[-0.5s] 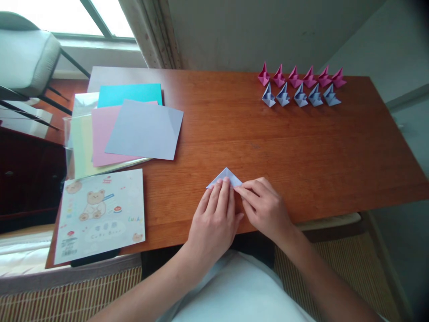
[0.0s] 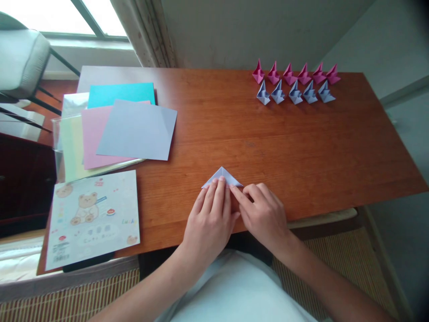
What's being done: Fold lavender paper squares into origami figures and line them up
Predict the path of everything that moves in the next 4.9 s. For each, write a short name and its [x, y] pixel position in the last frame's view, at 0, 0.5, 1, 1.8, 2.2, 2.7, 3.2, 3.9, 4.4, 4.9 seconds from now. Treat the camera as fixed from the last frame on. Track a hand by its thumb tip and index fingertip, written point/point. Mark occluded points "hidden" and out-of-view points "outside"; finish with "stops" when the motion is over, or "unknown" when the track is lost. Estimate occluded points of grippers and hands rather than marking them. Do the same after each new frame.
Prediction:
folded lavender origami paper: [222, 177] [222, 177] [222, 177] [221, 179] [223, 178] [223, 178] [223, 178] [224, 179] [228, 193] [222, 191]
left hand: [237, 211]/[229, 186] [234, 210]/[228, 186] [241, 220]/[228, 187] [209, 213]/[203, 186] [226, 211]/[226, 188] [227, 211]/[225, 187] [230, 212]/[227, 189] [225, 208]/[227, 185] [227, 204]/[235, 186] [234, 208]/[238, 186]
right hand: [240, 199]/[230, 186] [251, 201]/[243, 186] [241, 198]/[230, 184] [242, 191]/[230, 183] [230, 185]/[233, 185] [237, 183]/[238, 182] [240, 183]/[239, 184] [234, 186]/[238, 189] [239, 186]/[234, 189] [231, 198]/[225, 176]

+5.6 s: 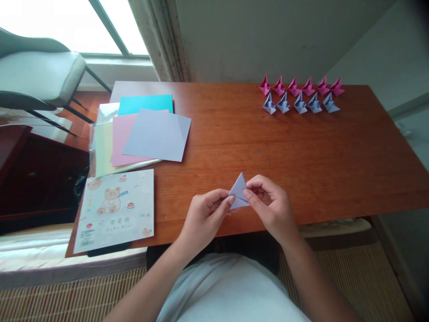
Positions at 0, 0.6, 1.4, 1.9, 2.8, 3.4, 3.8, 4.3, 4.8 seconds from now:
folded lavender origami paper: [239, 192] [246, 203] [241, 202] [240, 206] [232, 194] [235, 194] [245, 195] [243, 192] [234, 198]
left hand: [237, 199]/[238, 205] [240, 203]/[235, 220] [243, 204]/[252, 220] [239, 194]/[234, 202] [227, 185]/[225, 193] [228, 189]/[232, 190] [237, 199]/[237, 183] [239, 208]/[232, 180] [229, 206]/[235, 183]
right hand: [245, 191]/[245, 195] [253, 184]/[239, 191] [250, 188]/[251, 197] [244, 188]/[249, 201] [240, 200]/[233, 202] [239, 198]/[234, 199] [239, 198]/[236, 192] [246, 196]/[243, 200] [236, 202]/[231, 193]

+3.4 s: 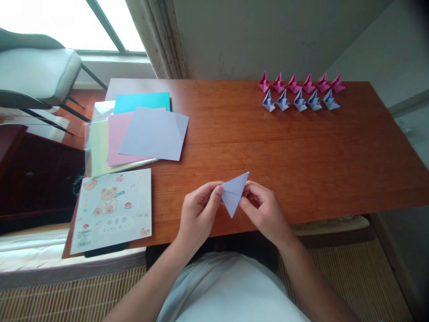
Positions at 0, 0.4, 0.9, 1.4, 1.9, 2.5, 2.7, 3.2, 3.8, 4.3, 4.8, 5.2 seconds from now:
folded lavender origami paper: [233, 193] [243, 194] [241, 191] [233, 198] [232, 201] [234, 200] [235, 200] [235, 205] [240, 200] [240, 199] [243, 197] [243, 196]
left hand: [226, 188]/[230, 189] [235, 199]/[235, 182] [237, 207]/[230, 179] [227, 206]/[233, 183] [222, 203]/[234, 183] [239, 201]/[241, 198] [245, 203]/[238, 198] [247, 211]/[236, 209] [246, 214]/[237, 215] [244, 210]/[239, 213] [248, 213]/[243, 217] [246, 211]/[240, 217]
right hand: [237, 197]/[232, 198] [237, 197]/[235, 191] [244, 196]/[241, 199] [234, 202]/[229, 192] [241, 199]/[231, 191] [245, 201]/[231, 190] [247, 203]/[234, 189] [235, 197]/[235, 192] [241, 191]/[241, 187] [245, 188]/[242, 189] [248, 187]/[246, 186] [252, 184]/[249, 186]

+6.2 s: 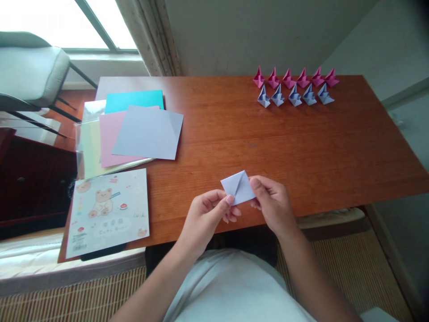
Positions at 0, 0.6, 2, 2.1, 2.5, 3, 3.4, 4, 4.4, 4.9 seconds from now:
folded lavender origami paper: [238, 188] [236, 187] [235, 194] [235, 196] [235, 207] [231, 197] [229, 195] [230, 204] [230, 194] [228, 193]
left hand: [236, 197]/[236, 209] [241, 202]/[236, 210] [233, 194]/[231, 203] [234, 194]/[233, 207] [235, 197]/[230, 212] [228, 191]/[229, 198] [226, 188]/[229, 194] [229, 190]/[227, 199] [227, 186]/[223, 193] [225, 182]/[223, 190]
right hand: [251, 181]/[247, 198] [247, 184]/[243, 189] [242, 182]/[240, 195] [240, 185]/[239, 197] [235, 193]/[233, 201] [236, 187]/[234, 197] [233, 189]/[232, 194] [232, 195]/[232, 199] [227, 198]/[230, 200] [226, 200]/[225, 200]

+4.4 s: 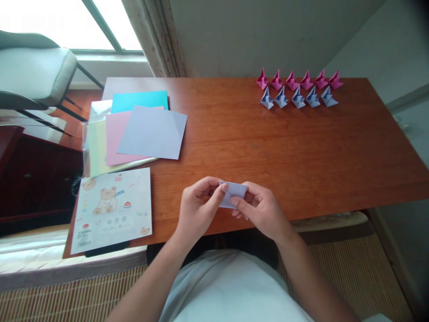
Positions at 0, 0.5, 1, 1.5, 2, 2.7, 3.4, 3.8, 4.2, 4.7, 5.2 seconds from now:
folded lavender origami paper: [233, 194] [231, 193] [234, 200] [240, 187] [234, 182] [239, 190] [234, 188] stops
left hand: [229, 186]/[225, 193] [227, 182]/[226, 190] [233, 187]/[231, 191] [238, 193]/[235, 197] [240, 193]/[237, 196] [237, 197]/[237, 201] [228, 201]/[234, 193] [227, 200]/[232, 198] [229, 200]/[235, 196] [229, 197]/[235, 194] [227, 196]/[233, 194]
right hand: [229, 198]/[233, 200] [228, 200]/[227, 200] [236, 190]/[236, 196] [250, 180]/[247, 185] [244, 185]/[242, 188] [239, 178]/[239, 182] [238, 178]/[236, 178] [243, 198]/[237, 193] [245, 196]/[237, 194] [243, 193]/[234, 192] [243, 194]/[236, 194]

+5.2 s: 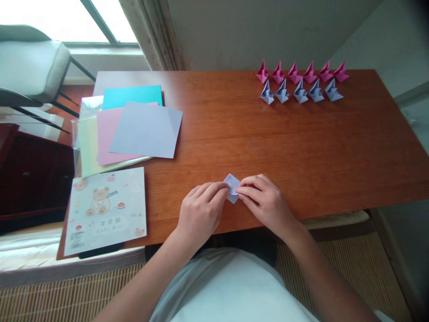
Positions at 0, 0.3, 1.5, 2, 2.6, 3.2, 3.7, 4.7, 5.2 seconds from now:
left hand: [224, 196]/[230, 194] [225, 191]/[229, 192] [227, 192]/[232, 190] [227, 186]/[230, 180] [225, 183]/[231, 178] [225, 182]/[230, 178] [217, 186]/[221, 182] [220, 186]/[224, 183] [227, 200]/[233, 184]
right hand: [240, 194]/[234, 194] [242, 189]/[234, 189] [241, 186]/[235, 187] [241, 184]/[235, 183] [236, 180]/[235, 183] [233, 176]/[234, 180] stops

